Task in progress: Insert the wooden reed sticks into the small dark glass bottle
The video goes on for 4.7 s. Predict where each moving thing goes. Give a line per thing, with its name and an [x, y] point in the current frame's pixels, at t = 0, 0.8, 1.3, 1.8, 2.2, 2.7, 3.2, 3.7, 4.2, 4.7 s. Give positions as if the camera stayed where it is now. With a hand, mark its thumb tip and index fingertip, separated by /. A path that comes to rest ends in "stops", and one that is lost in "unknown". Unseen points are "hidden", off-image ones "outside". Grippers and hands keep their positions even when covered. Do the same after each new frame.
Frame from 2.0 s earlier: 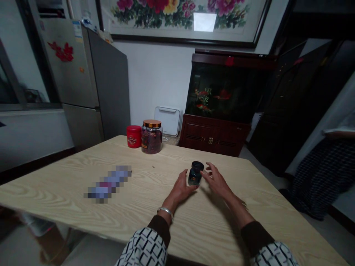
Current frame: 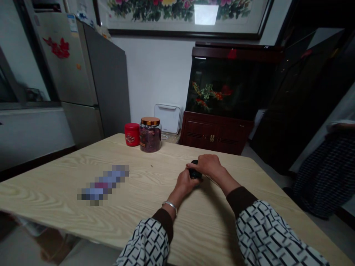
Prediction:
round dark bottle cap: [195, 163] [195, 162] [208, 162] [207, 194] stops
wooden reed stick: hidden hidden hidden hidden [216, 180] [220, 167] [216, 143] [208, 150] stops
right hand: [187, 164]/[200, 164] [190, 169]/[194, 155] [204, 169]/[208, 158] [210, 198]/[215, 189] [223, 186]/[223, 187] [223, 172]/[223, 174] [212, 149]/[213, 147] [202, 157]/[204, 157] [226, 169]/[224, 170] [224, 182]/[223, 184]

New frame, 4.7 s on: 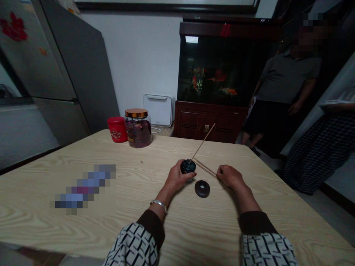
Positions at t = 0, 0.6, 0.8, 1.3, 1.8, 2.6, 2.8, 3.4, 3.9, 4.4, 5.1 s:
wooden reed stick: [215, 174] [231, 137] [224, 134] [203, 138] hidden hidden hidden hidden hidden hidden hidden
wooden reed stick: hidden hidden hidden hidden hidden hidden [212, 175] [224, 160] [216, 137] [200, 145] [200, 146]
right hand: [219, 173]/[219, 175] [226, 144]/[227, 144] [215, 142]/[216, 143] [197, 150]/[198, 151] [211, 159]/[210, 160] [216, 174]/[216, 175] [215, 176]/[215, 177] [223, 157]/[222, 156] [211, 141]/[212, 140] [194, 150]/[194, 152] [215, 176]/[215, 178]

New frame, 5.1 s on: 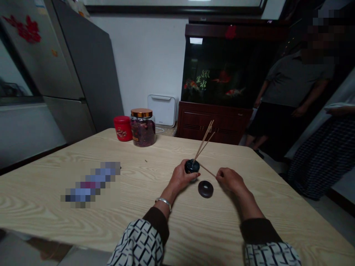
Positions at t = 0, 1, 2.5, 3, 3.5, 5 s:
wooden reed stick: [216, 175] [226, 136] hidden hidden hidden hidden
wooden reed stick: hidden hidden [214, 175] [228, 152] [226, 136] hidden
right hand: [219, 177]/[218, 179] [219, 141]/[221, 142] [225, 179]/[218, 176] [230, 149]/[229, 151] [220, 141]/[221, 142] [226, 184]/[226, 185]

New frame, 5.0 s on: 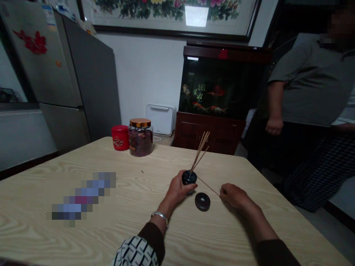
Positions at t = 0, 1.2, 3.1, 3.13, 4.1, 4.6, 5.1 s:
small dark glass bottle: [189, 179] [189, 179] [190, 166] stops
wooden reed stick: [217, 194] [213, 147] hidden hidden hidden hidden hidden
left hand: [196, 186]/[190, 173] [197, 186]/[190, 174] [184, 181]/[184, 171] [184, 181]/[184, 171] [191, 168]/[187, 116] [183, 165]/[184, 138] [190, 175]/[182, 162]
right hand: [223, 196]/[222, 197] [207, 154]/[207, 154] unknown

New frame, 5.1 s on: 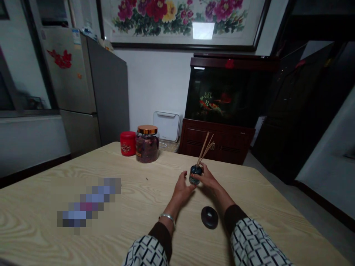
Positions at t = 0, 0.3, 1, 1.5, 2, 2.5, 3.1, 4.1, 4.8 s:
small dark glass bottle: [195, 175] [194, 178] [192, 187] [192, 190] [188, 197] [189, 198] [190, 198] [190, 197] [191, 193]
round dark bottle cap: [209, 217] [209, 217] [209, 217] [209, 217] [205, 177] [193, 183] [193, 185] [192, 186] [193, 176]
bundle of wooden reed sticks: [205, 149] [205, 149] [220, 178] [231, 199] stops
left hand: [196, 185]/[188, 171] [197, 189]/[189, 172] [199, 197]/[193, 181] [199, 201]/[192, 184] [197, 210]/[191, 190] [196, 210]/[191, 191] [196, 210]/[192, 191] [196, 211]/[193, 192] [185, 189]/[181, 182]
right hand: [193, 175]/[198, 164] [191, 181]/[193, 173] unknown

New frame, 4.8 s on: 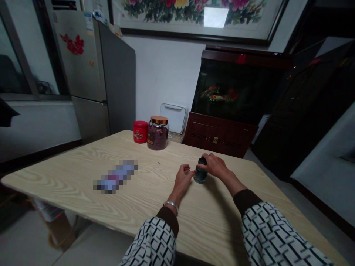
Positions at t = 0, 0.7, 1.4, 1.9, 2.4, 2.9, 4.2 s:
round dark bottle cap: [202, 161] [212, 165] [212, 165] [212, 165] [206, 161] [205, 160] [208, 194]
right hand: [198, 164]/[203, 158] [275, 146]/[254, 178] [264, 152]/[253, 179] [214, 159]/[218, 164] [202, 167]/[199, 156] [200, 166]/[198, 152] [236, 184]/[236, 187]

